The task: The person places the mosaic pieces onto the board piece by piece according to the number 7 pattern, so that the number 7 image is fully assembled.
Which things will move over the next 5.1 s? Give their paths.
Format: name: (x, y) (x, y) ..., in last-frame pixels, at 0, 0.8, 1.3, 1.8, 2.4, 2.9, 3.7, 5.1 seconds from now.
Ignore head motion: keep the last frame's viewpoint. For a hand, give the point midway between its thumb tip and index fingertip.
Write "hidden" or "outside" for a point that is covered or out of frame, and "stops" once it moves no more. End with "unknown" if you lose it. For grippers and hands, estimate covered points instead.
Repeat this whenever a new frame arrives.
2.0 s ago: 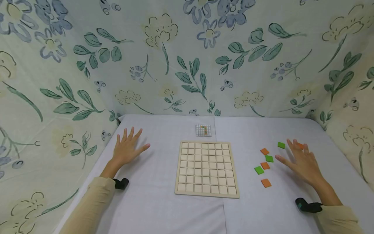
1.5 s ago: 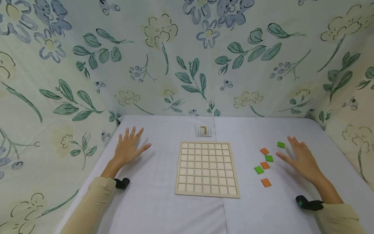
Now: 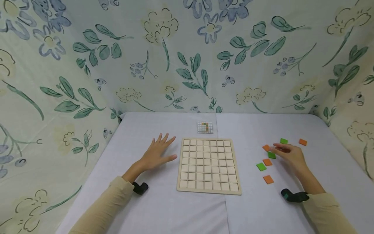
orange square mosaic tile: (267, 148) (267, 148) (266, 148) (267, 147) (265, 142) (252, 141) (226, 142) (199, 147)
right hand: (277, 147) (273, 150) (273, 151) (274, 150) (271, 144) (257, 143) (231, 143) (203, 147)

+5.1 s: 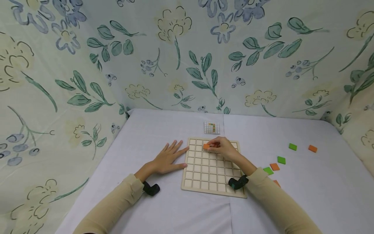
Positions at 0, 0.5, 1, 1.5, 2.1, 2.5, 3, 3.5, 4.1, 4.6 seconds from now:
right hand: (210, 148) (211, 149) (210, 149) (213, 146) (229, 141) (249, 140) (274, 140) (284, 147) (287, 157) (287, 161)

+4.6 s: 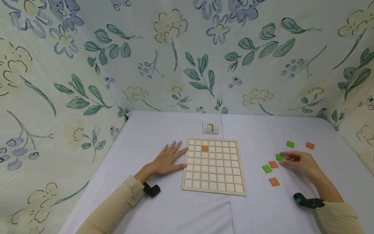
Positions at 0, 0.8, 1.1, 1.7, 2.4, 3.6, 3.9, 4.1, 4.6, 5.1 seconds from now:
green square mosaic tile: (280, 157) (280, 158) (280, 158) (279, 153) (265, 148) (232, 143) (226, 143) (221, 144) (214, 146) (212, 148)
right hand: (284, 159) (285, 161) (285, 160) (283, 155) (269, 150) (236, 144) (230, 144) (225, 145) (217, 148) (215, 149)

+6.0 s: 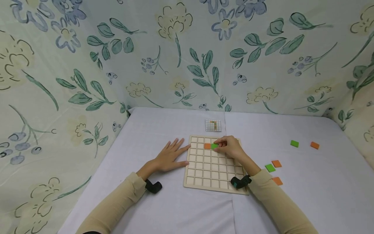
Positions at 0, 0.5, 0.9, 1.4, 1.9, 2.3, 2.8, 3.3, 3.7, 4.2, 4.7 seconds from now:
orange square mosaic tile: (276, 164) (276, 164) (276, 164) (276, 164) (276, 164) (276, 164) (276, 164) (277, 164) (276, 164) (276, 160) (269, 154)
right hand: (217, 147) (223, 143) (238, 141) (265, 145) (277, 153) (280, 158) (282, 163) (281, 165) (281, 165) (280, 162) (275, 156)

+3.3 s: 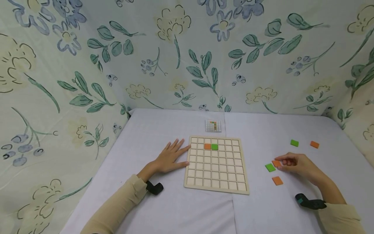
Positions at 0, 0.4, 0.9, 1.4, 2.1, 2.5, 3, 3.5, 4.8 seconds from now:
orange square mosaic tile: (277, 163) (276, 163) (275, 159) (269, 153) (251, 145) (239, 144) (229, 144) (223, 146) (222, 147)
right hand: (281, 165) (280, 165) (280, 161) (274, 155) (255, 147) (243, 145) (232, 146) (227, 147) (226, 146)

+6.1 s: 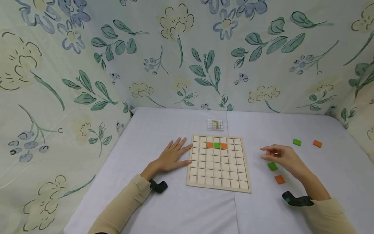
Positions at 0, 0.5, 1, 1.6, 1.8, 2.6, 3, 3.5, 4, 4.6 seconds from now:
green square mosaic tile: (272, 166) (272, 166) (272, 166) (272, 166) (272, 166) (271, 160) (264, 156) (252, 150) (239, 149) (229, 149)
right hand: (265, 154) (275, 160) (277, 166) (277, 168) (277, 168) (276, 163) (270, 158) (256, 153) (244, 150) (234, 150)

